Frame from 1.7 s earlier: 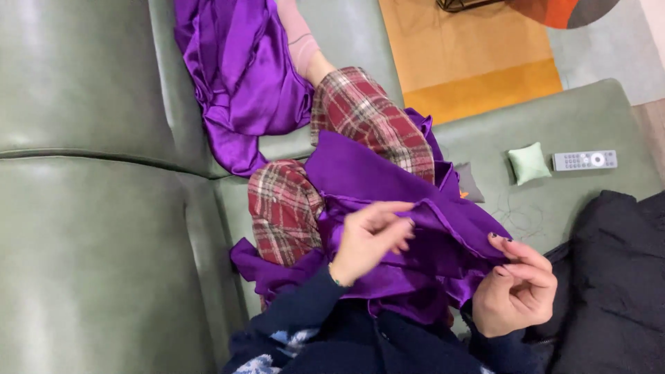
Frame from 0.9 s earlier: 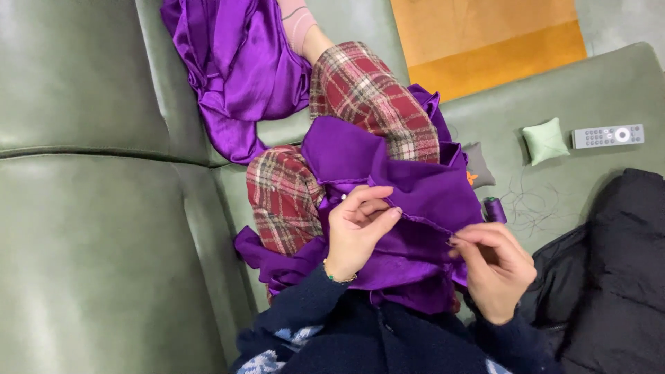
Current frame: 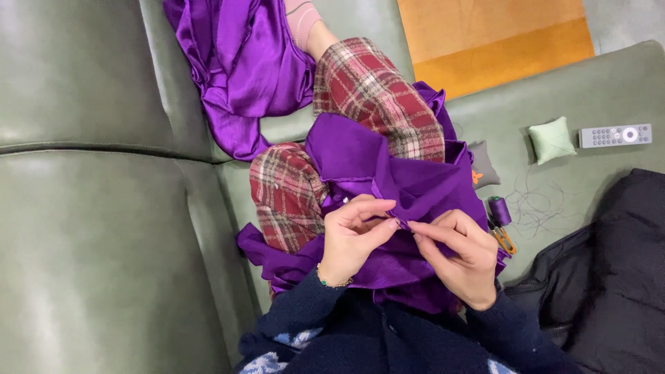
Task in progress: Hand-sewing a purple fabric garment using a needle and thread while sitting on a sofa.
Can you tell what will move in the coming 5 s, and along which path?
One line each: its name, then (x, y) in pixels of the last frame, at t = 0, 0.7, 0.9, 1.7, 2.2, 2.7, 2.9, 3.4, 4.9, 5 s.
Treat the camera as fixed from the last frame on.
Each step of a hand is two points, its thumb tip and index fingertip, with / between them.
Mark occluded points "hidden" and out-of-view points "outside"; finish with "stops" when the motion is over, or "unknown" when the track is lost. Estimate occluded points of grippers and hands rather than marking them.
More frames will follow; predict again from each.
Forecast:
sewing needle with thread: (406, 225) (403, 232) (403, 235) (403, 234) (395, 234) (394, 238) (396, 238) (392, 233) (389, 242) (389, 242)
left hand: (395, 224)/(390, 202) (398, 231)/(394, 205) (397, 232)/(393, 207) (389, 227)/(384, 202) (386, 231)/(380, 204) (387, 235)/(382, 207) (387, 236)/(381, 201) (379, 227)/(373, 202) (383, 241)/(377, 213) (384, 243)/(378, 212)
right hand: (416, 230)/(412, 225) (415, 234)/(411, 228) (409, 238)/(411, 230) (409, 232)/(408, 230) (410, 236)/(401, 234) (406, 237)/(401, 238) (402, 236)/(401, 237) (406, 235)/(399, 234) (398, 242)/(394, 241) (398, 240)/(396, 242)

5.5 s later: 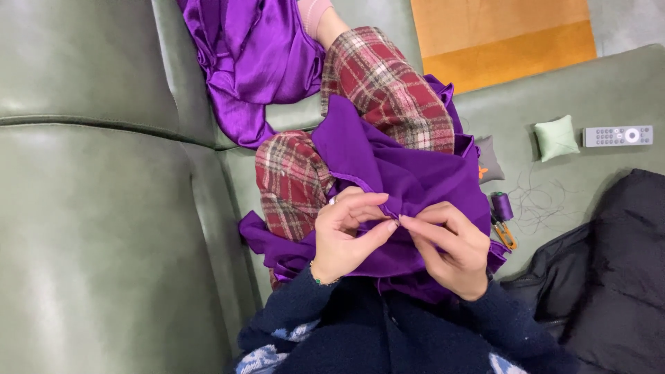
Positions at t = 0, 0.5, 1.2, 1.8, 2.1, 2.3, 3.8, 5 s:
purple satin garment: (405, 197) (404, 199) (404, 200) (404, 199) (401, 195) (399, 192) (400, 206) (419, 211)
sewing needle with thread: (398, 220) (394, 221) (395, 227) (399, 225) (399, 216) (406, 209) hidden hidden
left hand: (392, 225)/(384, 195) (382, 218)/(378, 197) (386, 225)/(380, 201) (395, 228)/(393, 207) (394, 216)/(396, 196) (400, 219)/(402, 197) (397, 236)/(407, 225) (364, 121)/(390, 132)
right hand: (411, 223)/(404, 222) (409, 225)/(399, 223) (403, 228)/(400, 228) (404, 219)/(402, 224) (403, 216)/(410, 207) (414, 210)/(414, 202) outside (580, 255)/(577, 274)

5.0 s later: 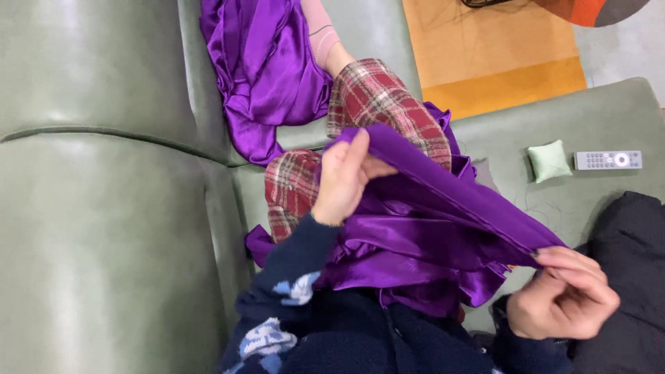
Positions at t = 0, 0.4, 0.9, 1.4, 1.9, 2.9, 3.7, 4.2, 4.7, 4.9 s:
purple satin garment: (416, 218) (403, 210) (409, 206) (411, 209) stops
sewing needle with thread: hidden (474, 247) (448, 254) (417, 234) (411, 240) (411, 246) (411, 247) (402, 243) stops
left hand: (365, 136)/(389, 147) (356, 114)/(340, 110) (421, 224)/(424, 209) (404, 234)/(401, 215) (403, 238)/(400, 219) (404, 245)/(401, 227) (406, 247)/(397, 221) (395, 240)/(390, 221) stops
right hand: (566, 260)/(563, 277) (498, 250)/(505, 252) (464, 255)/(469, 252) (424, 239)/(422, 228) (420, 246)/(420, 234) (423, 249)/(419, 241) (413, 249)/(419, 242) (416, 249)/(409, 240) (414, 250)/(407, 243) (410, 250)/(406, 243)

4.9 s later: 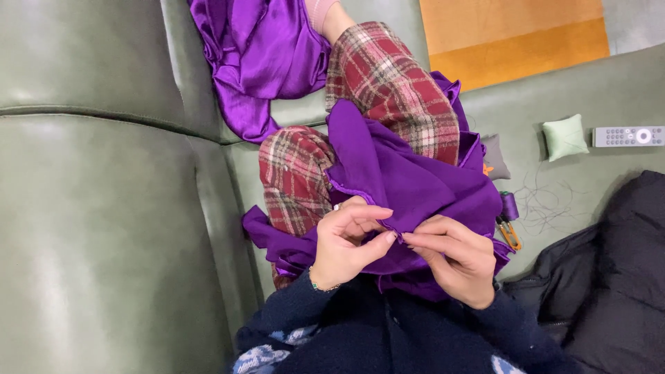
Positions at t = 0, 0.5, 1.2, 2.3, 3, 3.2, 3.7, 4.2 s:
sewing needle with thread: (400, 238) (403, 234) (398, 236) (404, 218) (498, 168) (503, 163) hidden hidden
left hand: (393, 235)/(389, 212) (396, 233)/(386, 204) (390, 232)/(386, 207) (402, 223)/(402, 200) (413, 233)/(413, 225) (396, 220)/(403, 231) (375, 200)/(403, 227) (388, 212)/(392, 212)
right hand: (411, 242)/(406, 235) (412, 236)/(409, 230) (413, 239)/(405, 233) (409, 215)/(414, 214) (496, 165)/(497, 172) (506, 156)/(509, 160) outside/(664, 129) (412, 257)/(408, 264)

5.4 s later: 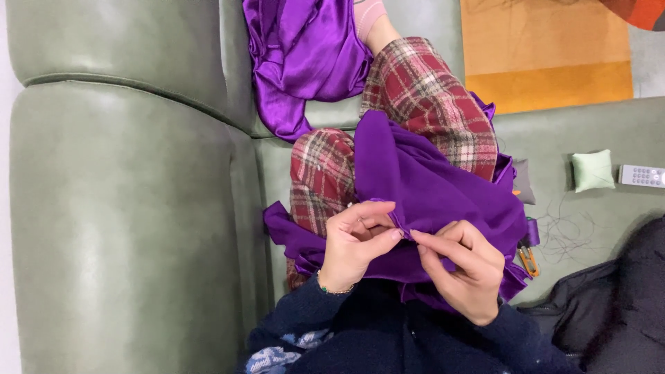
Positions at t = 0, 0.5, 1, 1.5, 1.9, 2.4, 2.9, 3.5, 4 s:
left hand: (399, 235)/(394, 207) (403, 238)/(400, 218) (405, 241)/(400, 219) (409, 244)/(402, 210) (400, 230)/(396, 208) (402, 238)/(398, 217) (403, 240)/(399, 218) (405, 244)/(400, 219) (401, 232)/(396, 211)
right hand: (420, 241)/(418, 229) (417, 244)/(417, 234) (416, 246)/(420, 237) (416, 245)/(424, 239) (425, 240)/(421, 233) (425, 250)/(417, 241) (429, 249)/(419, 242) (427, 248)/(420, 243) (429, 242)/(423, 235)

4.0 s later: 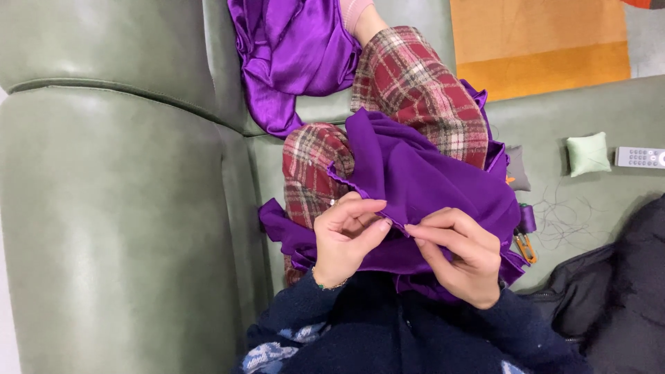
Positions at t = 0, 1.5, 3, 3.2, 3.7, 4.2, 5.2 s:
sewing needle with thread: (404, 229) (397, 229) (395, 233) (395, 233) (404, 218) (490, 180) hidden
left hand: (390, 224)/(384, 204) (394, 234)/(384, 198) (390, 236)/(382, 206) (392, 236)/(385, 202) (395, 217)/(397, 196) (415, 242)/(418, 223) (413, 238)/(412, 241)
right hand: (417, 234)/(410, 227) (411, 230)/(405, 230) (410, 232)/(404, 235) (413, 229)/(405, 233) (415, 212)/(419, 209) (490, 175)/(490, 180) (636, 137)/(636, 149)

